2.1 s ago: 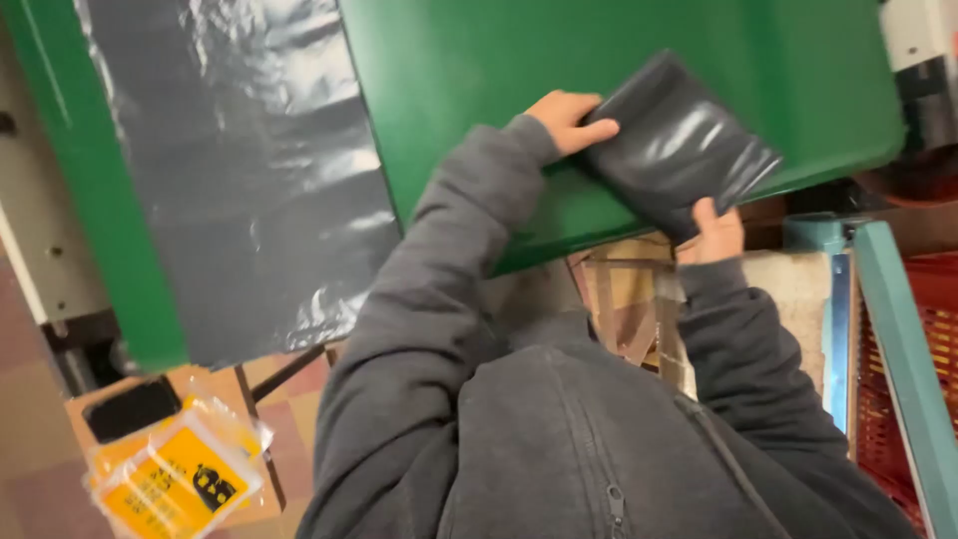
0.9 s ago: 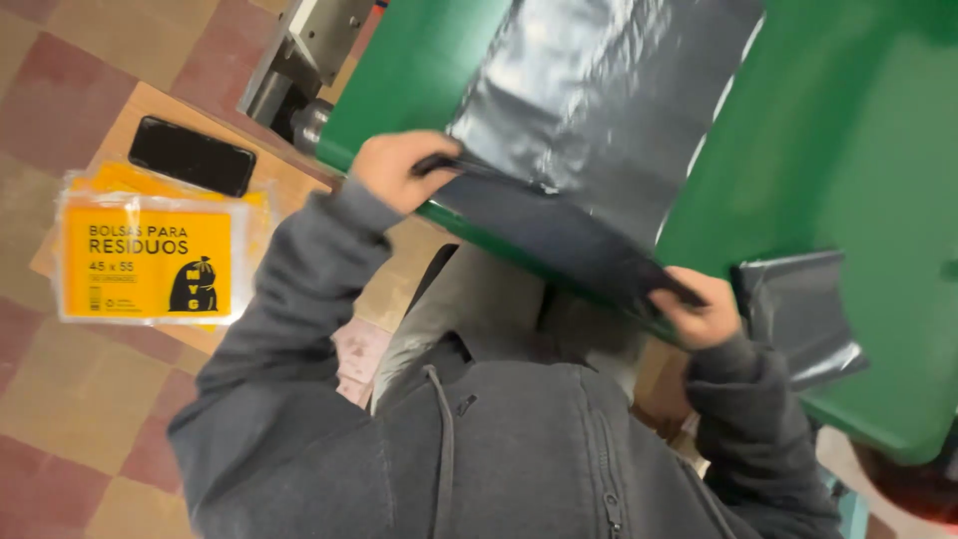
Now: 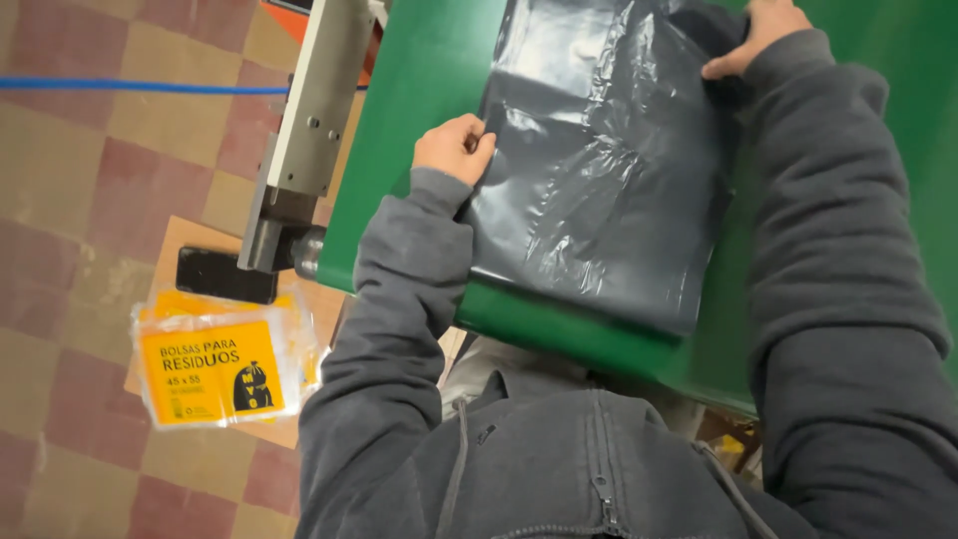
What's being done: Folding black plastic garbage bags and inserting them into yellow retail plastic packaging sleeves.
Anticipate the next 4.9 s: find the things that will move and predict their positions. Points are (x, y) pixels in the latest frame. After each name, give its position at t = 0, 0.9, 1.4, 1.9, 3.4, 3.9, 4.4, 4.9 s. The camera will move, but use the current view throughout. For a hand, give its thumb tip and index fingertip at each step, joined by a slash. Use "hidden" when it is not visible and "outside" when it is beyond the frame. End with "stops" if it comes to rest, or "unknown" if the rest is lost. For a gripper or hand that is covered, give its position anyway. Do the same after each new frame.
black garbage bags: (599, 165) (596, 233) (592, 206) (614, 262) hidden hidden (641, 284) (688, 372)
yellow packaging sleeve: (214, 370) (214, 370) (214, 370) (214, 370) (220, 372) (228, 358) (219, 357) (621, 261)
left hand: (493, 139)/(481, 139) (523, 152)/(525, 106) (580, 196)/(585, 133) (542, 347)/(538, 327) (288, 357)/(269, 359) (263, 347)/(261, 348) (242, 334)/(235, 334) (630, 282)/(626, 275)
right hand: (704, 76)/(746, 29) (613, 303)/(639, 239) (582, 230)/(627, 169) (549, 352)/(562, 311) unknown

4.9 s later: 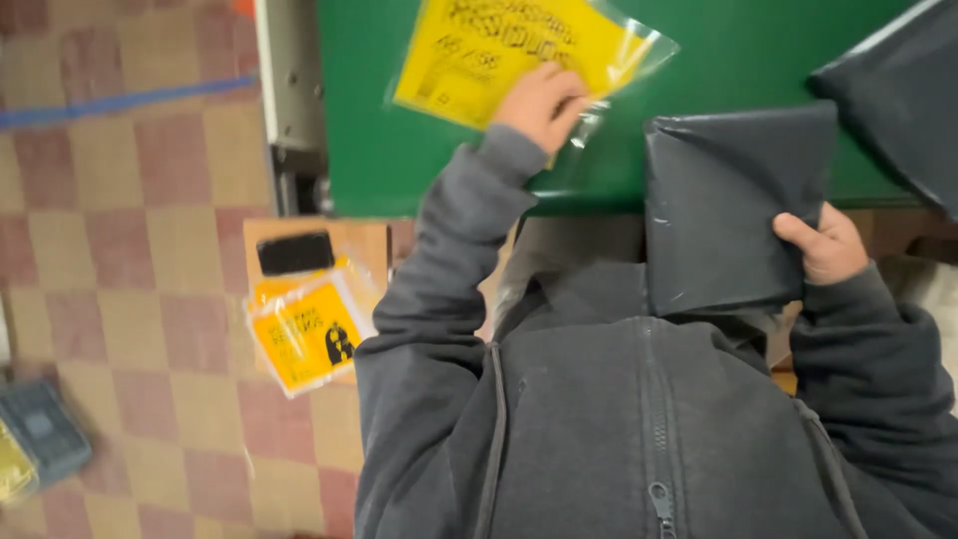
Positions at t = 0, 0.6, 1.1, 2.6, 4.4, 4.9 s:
black garbage bags: (733, 207) (656, 211) (652, 200) (910, 514) hidden hidden
yellow packaging sleeve: (516, 57) (598, 47) (637, 31) outside hidden hidden
left hand: (585, 105)/(579, 100) (659, 135)/(652, 93) (651, 131)/(671, 106) (818, 380)/(805, 400) (637, 158)/(628, 140) (359, 306)/(352, 312)
right hand: (783, 220)/(774, 195) (692, 220)/(689, 192) (655, 159)/(674, 114) outside unknown

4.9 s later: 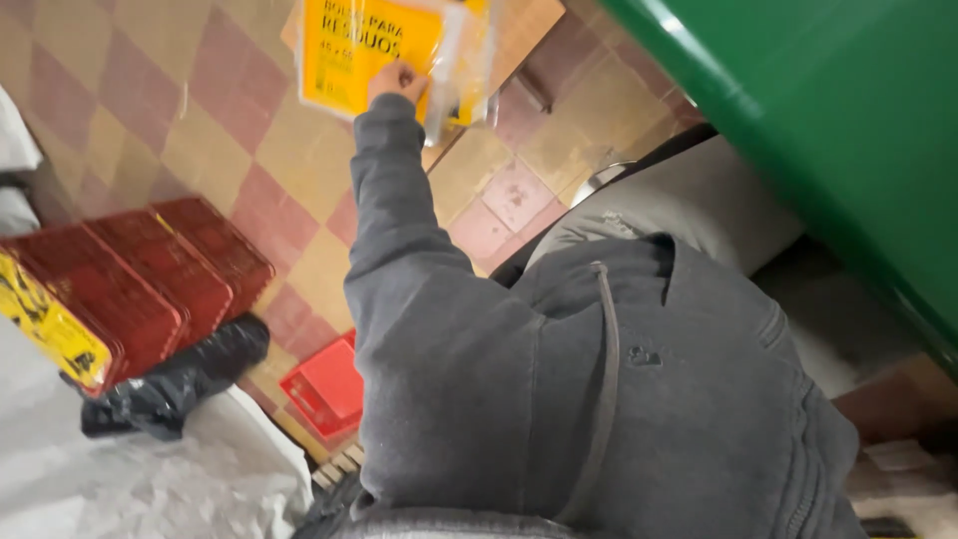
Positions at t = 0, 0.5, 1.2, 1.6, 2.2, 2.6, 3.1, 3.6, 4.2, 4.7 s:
folded black garbage bags: hidden hidden outside (927, 332) outside outside outside outside hidden hidden
yellow packaging sleeve: (374, 57) outside outside outside outside outside outside outside outside (690, 523)
left hand: (426, 82)/(412, 81) (697, 24)/(699, 11) outside outside outside outside outside outside outside outside

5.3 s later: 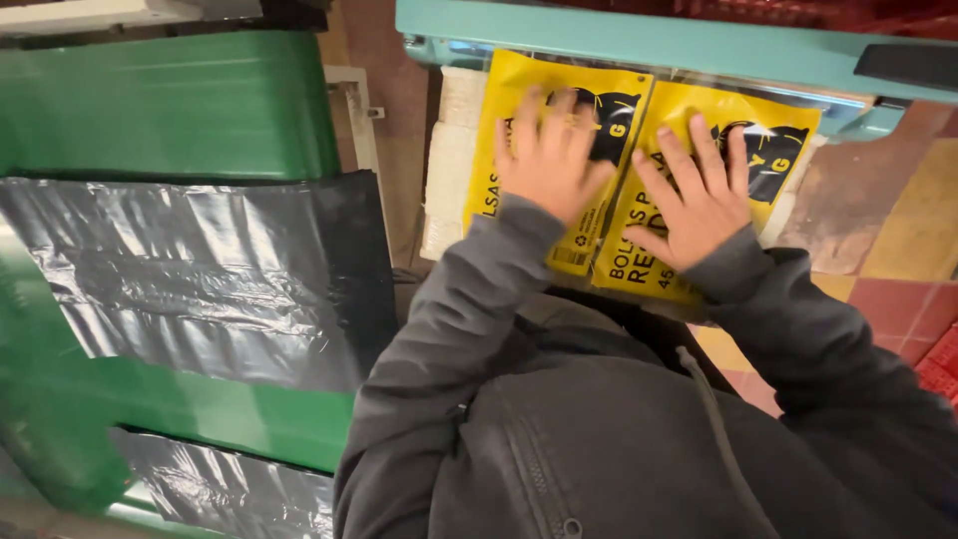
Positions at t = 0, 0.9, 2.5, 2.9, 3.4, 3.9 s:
teal heat sealer arm: (681, 42) (641, 62) (755, 64) (692, 59) (659, 50) (632, 49)
left hand: (599, 156)/(574, 103) (678, 239)/(691, 153) (577, 325)/(567, 266) (540, 176)/(478, 136) (537, 159)/(478, 129) (540, 160)/(482, 132)
right hand: (630, 228)/(652, 156) (777, 100)/(784, 77) (819, 66)/(811, 58) (760, 76)/(748, 55) (753, 65)/(763, 46) (760, 73)/(769, 54)

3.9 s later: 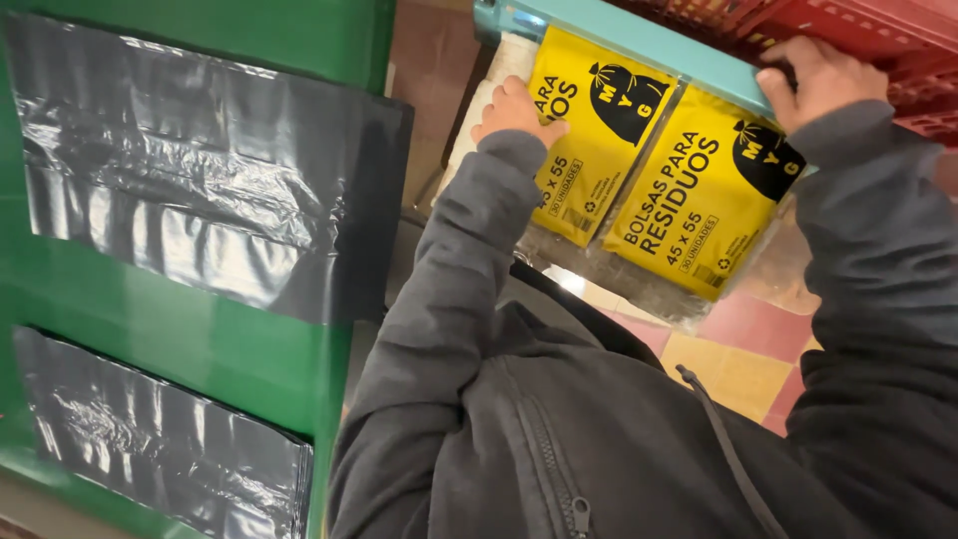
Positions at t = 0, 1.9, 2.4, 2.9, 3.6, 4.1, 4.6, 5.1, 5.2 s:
black garbage bags: (210, 172) (210, 172) (293, 175) (273, 195) (280, 186) (298, 213) (262, 229) (298, 223) (302, 184)
teal heat sealer arm: (666, 49) (629, 33) stops
left hand: (565, 128)/(519, 90) (363, 330)/(346, 293) (326, 313)/(313, 300) (214, 352)/(221, 336) (189, 317)/(205, 316) (210, 329)/(216, 327) (301, 354)/(234, 342) (220, 298)/(261, 291) (202, 266)/(254, 261)

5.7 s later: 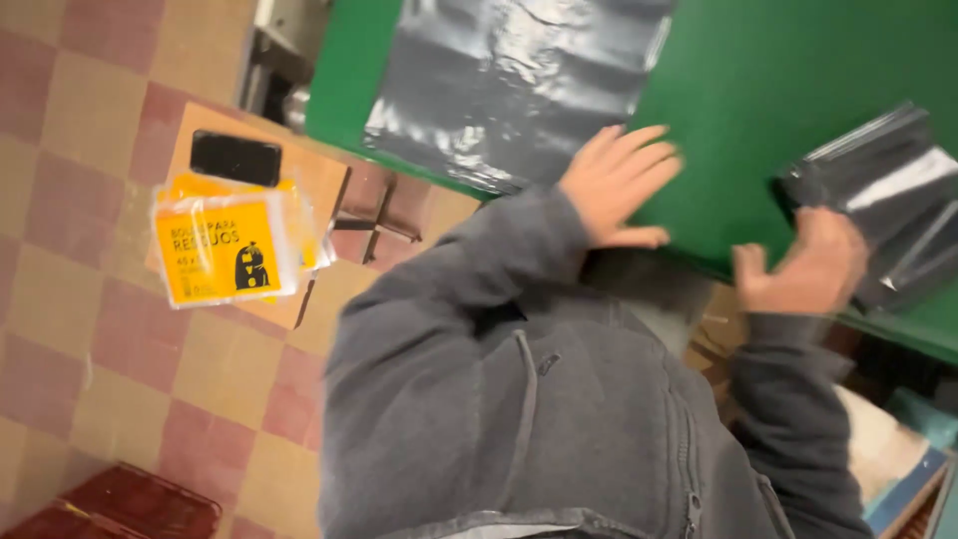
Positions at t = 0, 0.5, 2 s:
black garbage bags: (516, 82) (498, 61) (502, 29)
left hand: (666, 229)/(678, 150) (370, 126)/(382, 98) outside
right hand: (756, 262)/(815, 221) (565, 179)/(561, 144) (601, 0)/outside

